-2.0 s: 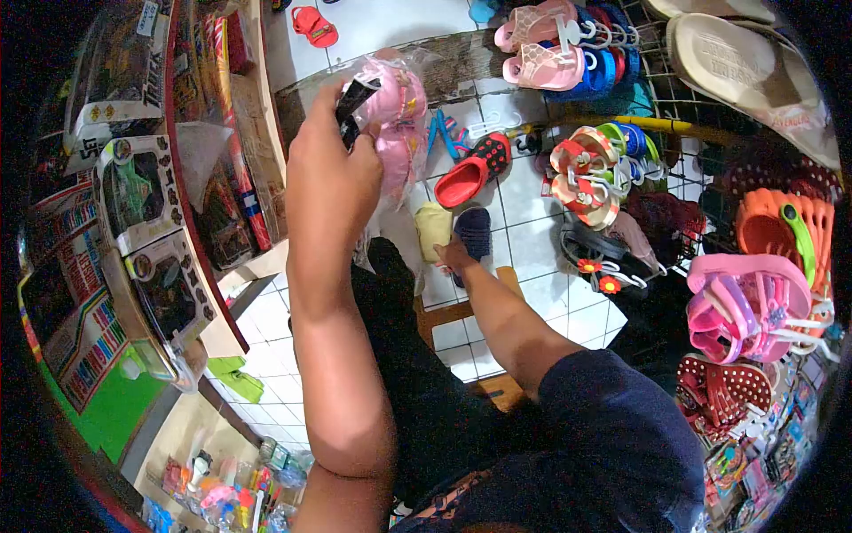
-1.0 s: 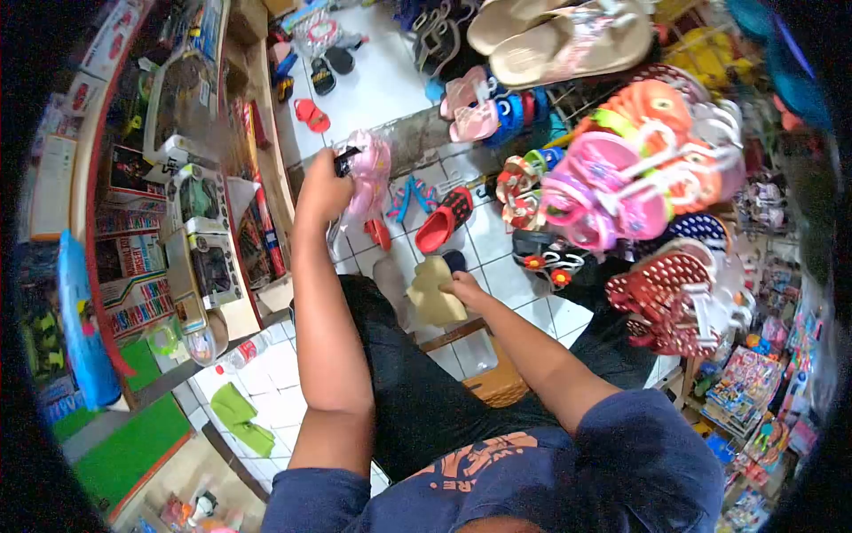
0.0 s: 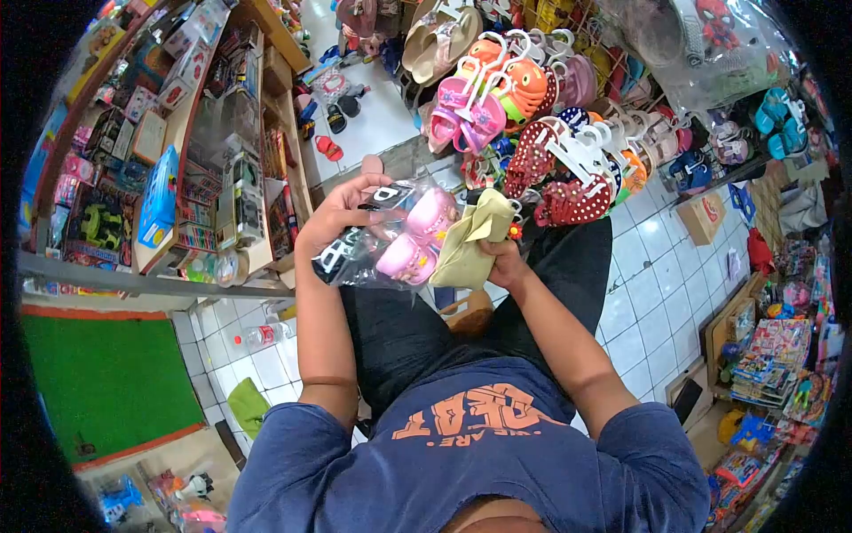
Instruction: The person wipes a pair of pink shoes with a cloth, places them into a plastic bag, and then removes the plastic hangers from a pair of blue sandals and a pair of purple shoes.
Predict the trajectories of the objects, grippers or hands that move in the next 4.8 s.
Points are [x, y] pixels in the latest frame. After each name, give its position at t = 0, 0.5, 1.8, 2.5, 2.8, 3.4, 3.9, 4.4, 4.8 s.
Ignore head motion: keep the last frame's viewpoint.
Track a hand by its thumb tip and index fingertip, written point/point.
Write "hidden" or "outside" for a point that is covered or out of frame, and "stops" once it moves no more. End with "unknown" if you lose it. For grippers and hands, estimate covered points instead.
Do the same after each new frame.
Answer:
pink children's clogs in clear plastic bag: [410, 237] [465, 290] [558, 304] [571, 306] [577, 309] [572, 309] [551, 309] [572, 309] [562, 320]
pale yellow cloth: [473, 240] [535, 289] [587, 289] [652, 323] [626, 279] [599, 351] [578, 282] [643, 301] [586, 294]
left hand: [382, 218]/[392, 182] [415, 245]/[419, 225] [562, 333]/[589, 267] [554, 334]/[578, 257] [563, 339]/[594, 271] [543, 343]/[584, 268] [541, 342]/[570, 264] [544, 341]/[584, 295] [562, 337]/[582, 277]
right hand: [482, 240]/[461, 221] [543, 281]/[528, 268] [573, 326]/[593, 274] [664, 328]/[650, 321] [611, 301]/[637, 270] [610, 363]/[600, 352] [578, 313]/[584, 273] [647, 308]/[635, 305] [581, 331]/[584, 290]

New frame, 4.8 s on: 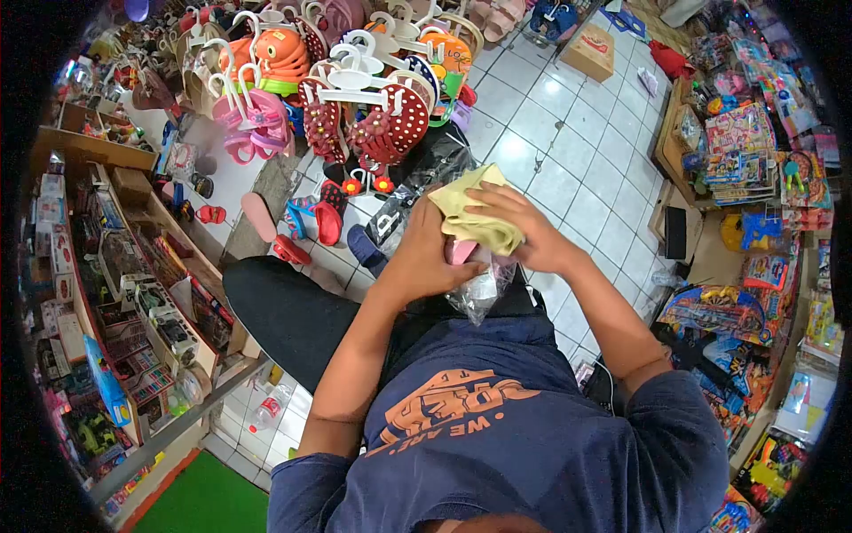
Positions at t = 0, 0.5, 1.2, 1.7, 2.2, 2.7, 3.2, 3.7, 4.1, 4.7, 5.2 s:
pink children's clogs in clear plastic bag: [466, 253] [473, 235] [472, 241] [468, 236] [454, 233] [465, 238] [453, 232] [446, 239] [445, 238] [452, 263] [448, 245]
pale yellow cloth: [477, 209] [520, 151] [513, 186] [459, 233] [396, 276] [428, 254] [422, 252] [388, 248] [407, 241] [423, 231] [419, 208]
left hand: [479, 268]/[460, 195] [477, 269]/[453, 201] [458, 271]/[455, 188] [439, 288]/[469, 198] [431, 319]/[398, 264] [474, 300]/[446, 227] [447, 287]/[430, 223] [440, 255]/[417, 210] [420, 246]/[396, 224] [407, 279]/[423, 226] [408, 248]/[413, 208]
right hand: [498, 249]/[469, 209] [525, 184]/[513, 142] [523, 219]/[512, 167] [465, 258]/[488, 181] [463, 262]/[453, 210] [463, 257]/[451, 210] [457, 261]/[447, 217] [454, 265]/[447, 216] [455, 261]/[450, 213] [458, 263]/[450, 219] [451, 263]/[457, 212]

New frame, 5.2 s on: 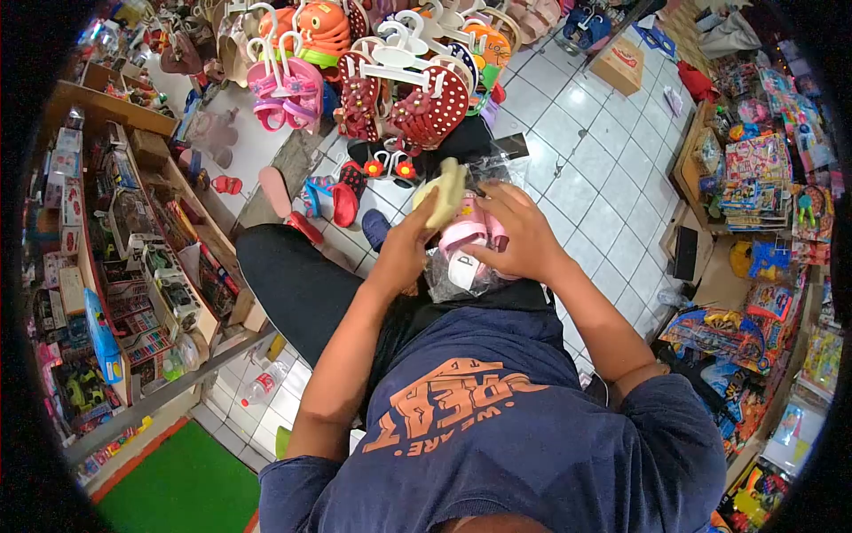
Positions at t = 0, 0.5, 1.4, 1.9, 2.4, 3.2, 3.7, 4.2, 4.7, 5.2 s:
pink children's clogs in clear plastic bag: [470, 232] [473, 262] [482, 226] [481, 246] [478, 249] [461, 232] [476, 249] [490, 241] [484, 244] [489, 227]
pale yellow cloth: [443, 193] [466, 220] [442, 187] [491, 216] [472, 200] [386, 181] [485, 227] [510, 207] [503, 207] [560, 196]
left hand: [428, 232]/[438, 193] [441, 256]/[483, 219] [418, 228]/[428, 188] [476, 249]/[502, 197] [479, 224]/[497, 186] [378, 215]/[379, 186] [485, 273]/[504, 224] [500, 260]/[463, 194] [492, 262]/[491, 210] [493, 259]/[484, 185]
right hand: [471, 250]/[482, 200] [483, 257]/[478, 212] [482, 246]/[524, 185] [471, 285]/[466, 214] [473, 290]/[480, 198] [470, 286]/[493, 194] [498, 278]/[496, 202] [545, 229]/[530, 190] [532, 260]/[498, 213] [565, 206]/[569, 181]

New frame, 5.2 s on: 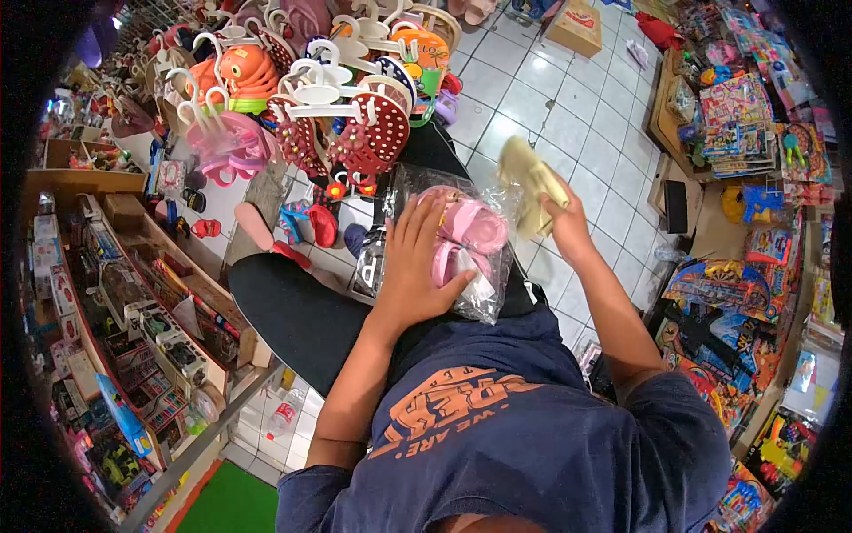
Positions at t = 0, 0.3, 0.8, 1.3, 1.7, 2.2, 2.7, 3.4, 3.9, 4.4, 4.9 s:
pink children's clogs in clear plastic bag: [459, 243] [462, 242] [555, 206] [454, 237] [449, 246] [465, 265] [469, 277] [487, 258] [471, 265] [463, 272] [450, 287]
pale yellow cloth: [532, 187] [505, 189] [620, 160] [478, 260] [489, 199] [498, 229] [552, 250] [592, 178] [494, 187] [462, 185] [450, 224]
left hand: [470, 273]/[446, 200] [472, 277]/[453, 210] [491, 254]/[457, 171] [387, 236]/[397, 217] [418, 275]/[379, 221] [471, 196]/[481, 175] [479, 251]/[502, 213] [502, 244]/[476, 205] [441, 222]/[422, 194] [425, 236]/[408, 201] [447, 274]/[389, 193]
right hand: [539, 196]/[540, 168] [517, 201]/[510, 176] [620, 219]/[648, 171] [517, 272]/[498, 244] [511, 245]/[491, 201] [519, 285]/[479, 246] [602, 258]/[550, 242] [628, 193]/[601, 167] [505, 218]/[498, 181] [501, 237]/[465, 193] [479, 285]/[443, 214]

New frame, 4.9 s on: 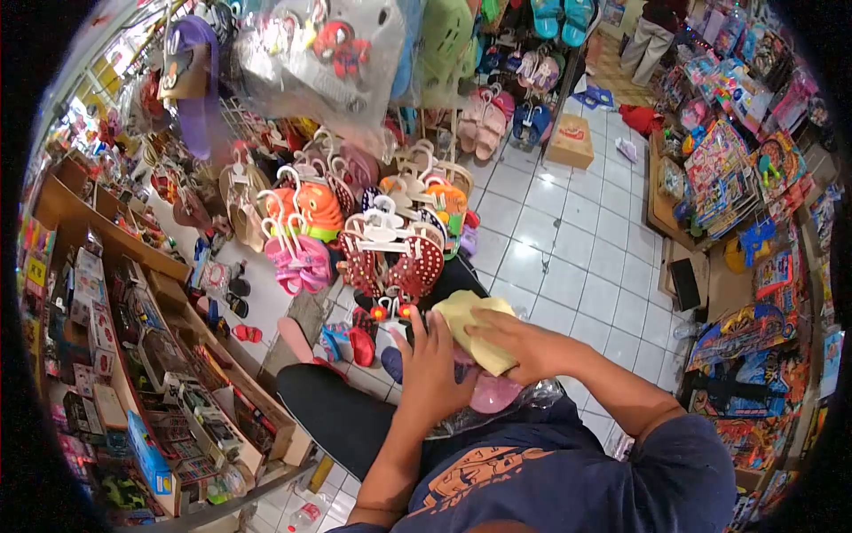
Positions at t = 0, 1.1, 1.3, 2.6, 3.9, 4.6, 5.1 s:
pink children's clogs in clear plastic bag: [479, 376] [495, 351] [493, 354] [495, 362] [501, 350] [497, 335] [508, 340]
pale yellow cloth: [477, 329] [537, 294] [501, 289] [509, 323] [515, 288] [493, 330] [474, 356]
left hand: [476, 368]/[431, 307] [506, 369]/[465, 319] [505, 362]/[468, 315] [507, 381]/[484, 313] [500, 390]/[474, 312] [481, 370]/[505, 337] [491, 407]/[467, 338]
right hand: [502, 374]/[470, 322] [542, 292]/[530, 275] [522, 343]/[499, 303] [527, 366]/[499, 336] [542, 331]/[527, 282] [504, 364]/[531, 284] [516, 337]/[505, 342]

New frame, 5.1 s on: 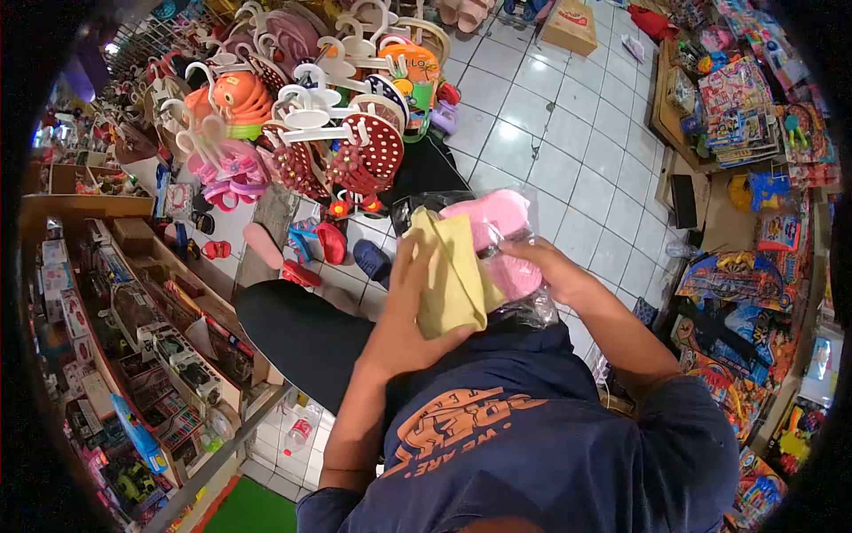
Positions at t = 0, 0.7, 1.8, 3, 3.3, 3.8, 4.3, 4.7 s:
pink children's clogs in clear plastic bag: [493, 249] [559, 246] [608, 163] [497, 257] [489, 259] [471, 248] [474, 262] [463, 251]
pale yellow cloth: [449, 273] [510, 255] [508, 229] [469, 212] [460, 221] [449, 302] [440, 234] [442, 318]
left hand: [470, 340]/[439, 249] [543, 344]/[529, 226] [518, 283]/[551, 242] [449, 253]/[464, 197] [451, 258]/[477, 205] [426, 341]/[472, 300] [433, 275]/[456, 220] [415, 353]/[462, 311]
right hand: [503, 247]/[488, 251] [566, 251]/[545, 212] [670, 191]/[606, 125] [501, 238]/[513, 199] [484, 301]/[515, 194] [480, 292]/[507, 198] [473, 307]/[504, 205] [473, 289]/[503, 202]

